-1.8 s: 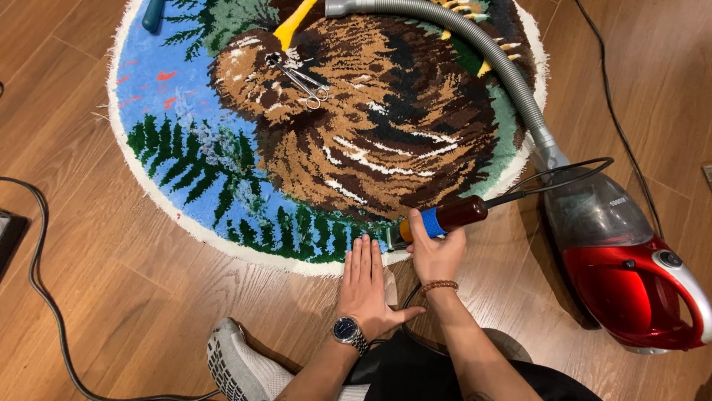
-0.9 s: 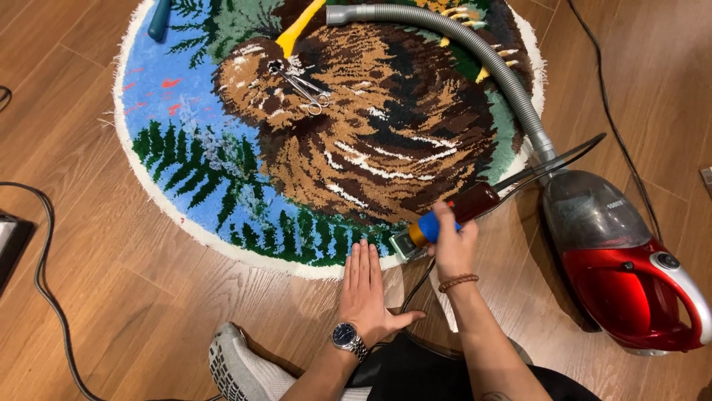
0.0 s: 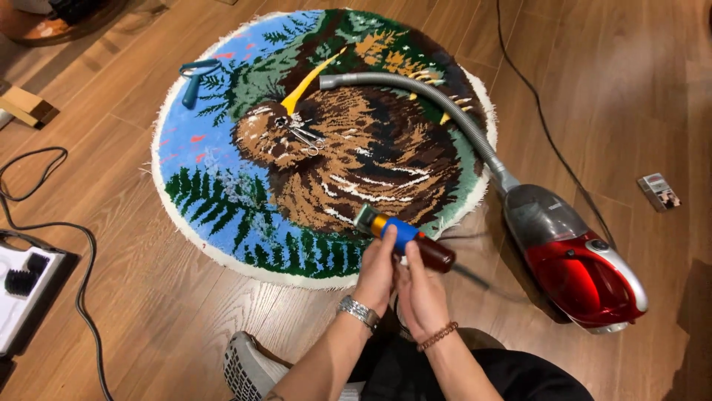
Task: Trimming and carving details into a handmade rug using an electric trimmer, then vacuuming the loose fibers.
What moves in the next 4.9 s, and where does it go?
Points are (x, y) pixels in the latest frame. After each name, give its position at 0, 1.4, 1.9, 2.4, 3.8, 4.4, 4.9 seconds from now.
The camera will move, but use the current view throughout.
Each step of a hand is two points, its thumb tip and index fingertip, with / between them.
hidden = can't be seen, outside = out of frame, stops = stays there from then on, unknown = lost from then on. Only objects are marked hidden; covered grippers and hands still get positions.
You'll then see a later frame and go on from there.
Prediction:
electric trimmer with blue tape: (405, 237) (409, 261) stops
red handheld vacuum with grey hose: (558, 243) (558, 260) (578, 245) (601, 227) (515, 224) (529, 236) (544, 220)
left hand: (392, 229)/(406, 238) (369, 250)/(363, 239) (291, 191)/(233, 105) (304, 193)/(301, 201) (381, 201)/(368, 174) (380, 191)/(367, 175) (377, 192)/(364, 179)
right hand: (412, 251)/(395, 250) (607, 260)/(611, 307) unknown

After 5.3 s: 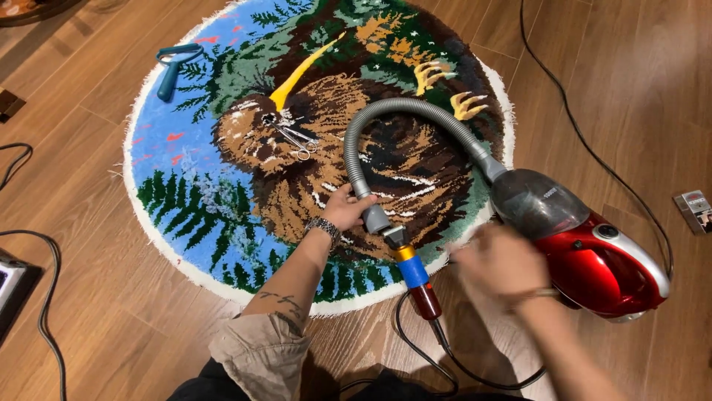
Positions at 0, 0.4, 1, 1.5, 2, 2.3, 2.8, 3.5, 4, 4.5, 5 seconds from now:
electric trimmer with blue tape: (415, 275) (417, 267) (428, 265) (466, 264) (469, 272) stops
red handheld vacuum with grey hose: (563, 232) (560, 231) (560, 234) (562, 233) (556, 226) (553, 231) (547, 230) (561, 237) (558, 235) (552, 245) (553, 247)
left hand: (378, 195)/(352, 188) (377, 190)/(354, 190) (392, 189)/(383, 198) (389, 213)/(368, 198) (392, 244)/(389, 208) (385, 235)/(373, 207) (385, 232)/(372, 206) (391, 230)/(359, 209) (391, 240)/(364, 216) (343, 237)/(320, 223) (348, 241)/(318, 225)
right hand: (455, 246)/(477, 240) (406, 277)/(425, 265) (416, 276)/(433, 260) (454, 276)/(471, 263) (552, 213)/(591, 202) (567, 222)/(607, 232) (559, 221)/(602, 225) (409, 283)/(406, 282) (409, 286)/(408, 279) (411, 292)/(415, 283) (412, 290)/(416, 284)

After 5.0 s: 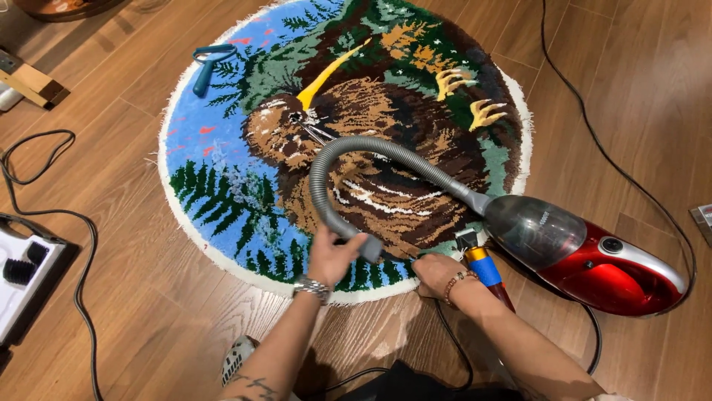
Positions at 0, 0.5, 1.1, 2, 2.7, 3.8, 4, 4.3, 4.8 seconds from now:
red handheld vacuum with grey hose: (567, 250) (568, 252) (567, 253) (561, 244) (556, 242) (425, 198) (415, 191) (413, 190) (409, 179)
left hand: (364, 234)/(336, 218) (346, 228)/(320, 212) (347, 226)/(327, 204) (352, 227)/(328, 209) (373, 231)/(352, 209) (286, 237)/(267, 229) (301, 234)/(281, 221) (295, 210)/(276, 195) (278, 197)/(266, 179)
right hand: (424, 287)/(428, 282) (424, 286)/(429, 282) (424, 286)/(430, 283) (424, 285)/(426, 279) (575, 227)/(615, 253) (445, 193)/(476, 191) (432, 192)/(459, 185) (431, 202)/(453, 188) (429, 199)/(449, 185)

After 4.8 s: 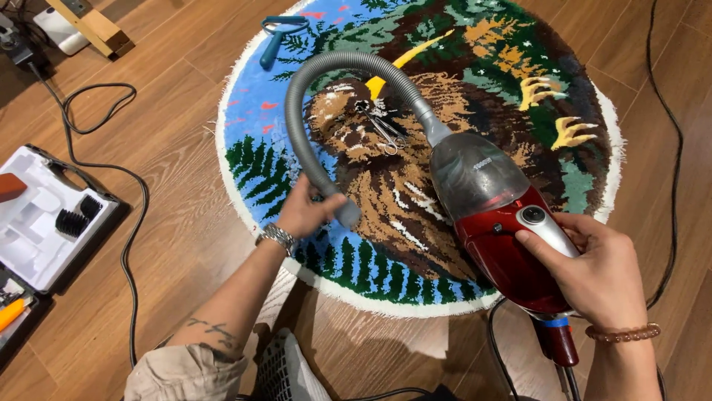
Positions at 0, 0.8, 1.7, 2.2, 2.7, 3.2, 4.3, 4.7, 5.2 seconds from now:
red handheld vacuum with grey hose: (497, 209) (481, 214) (471, 204) (438, 185) (418, 131) (418, 128) stops
left hand: (342, 202)/(330, 179) (315, 199)/(303, 173) (298, 159)/(282, 136) (275, 147)/(261, 129) (279, 111)/(264, 94) (285, 93)/(268, 78) (313, 131)/(299, 118) (329, 151)/(317, 136) (327, 157)/(314, 142)
right hand: (526, 241)/(550, 226) (508, 240)/(531, 224) (501, 236)/(526, 220) (467, 215)/(489, 199) (439, 151)/(462, 135) (440, 145)/(460, 130) (437, 147)/(460, 133) stops

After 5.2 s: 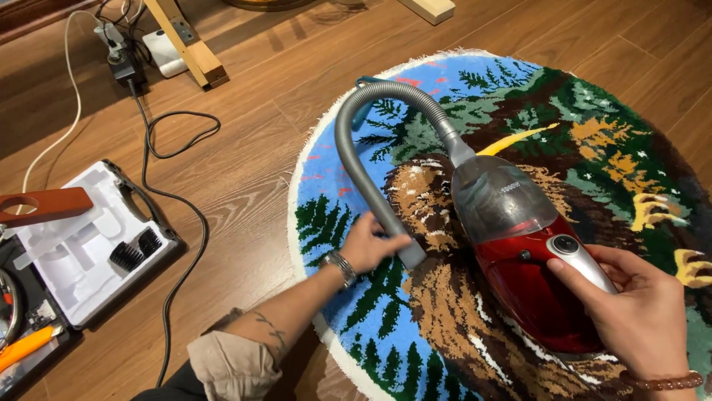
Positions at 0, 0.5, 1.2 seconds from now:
red handheld vacuum with grey hose: (518, 233) (526, 239) (581, 252)
left hand: (404, 238)/(389, 214) (413, 243)/(400, 216) (395, 208)/(381, 178)
right hand: (559, 273)/(585, 259) (575, 276)/(600, 261) (632, 288)/(662, 273)

